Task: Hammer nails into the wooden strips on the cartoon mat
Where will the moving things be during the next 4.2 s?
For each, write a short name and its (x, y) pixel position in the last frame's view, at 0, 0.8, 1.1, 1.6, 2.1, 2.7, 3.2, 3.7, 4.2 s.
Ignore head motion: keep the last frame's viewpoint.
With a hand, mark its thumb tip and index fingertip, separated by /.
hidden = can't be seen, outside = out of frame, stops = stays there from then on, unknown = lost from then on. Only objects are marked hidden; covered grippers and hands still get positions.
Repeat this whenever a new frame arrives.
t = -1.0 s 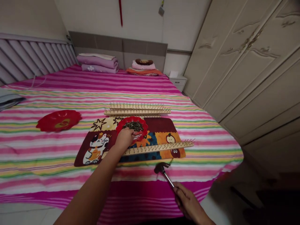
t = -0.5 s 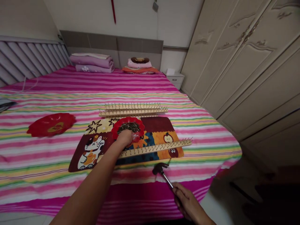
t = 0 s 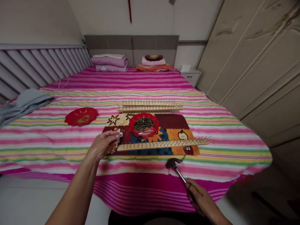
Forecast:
claw hammer with metal shaft: (180, 174) (179, 175) (164, 170) (126, 146) (174, 177) (181, 174) stops
small metal nail: (118, 134) (119, 145) (119, 146) (119, 147) hidden hidden hidden hidden hidden
small metal nail: hidden hidden hidden hidden hidden hidden (127, 132) (116, 145) (118, 146)
left hand: (121, 136)/(118, 133) (121, 144)/(119, 143) (121, 145)/(120, 145) (121, 145)/(121, 147) (123, 140)/(124, 138) (142, 132)/(144, 134) (126, 134)/(127, 132) (118, 146)/(116, 144) (120, 146)/(119, 144)
right hand: (185, 182)/(182, 182) (184, 183)/(181, 182) (170, 179)/(166, 180) (132, 151)/(128, 153) (181, 184)/(177, 186) (187, 182)/(186, 187) (186, 183)/(185, 186) (185, 183)/(183, 183) (185, 183)/(182, 184)

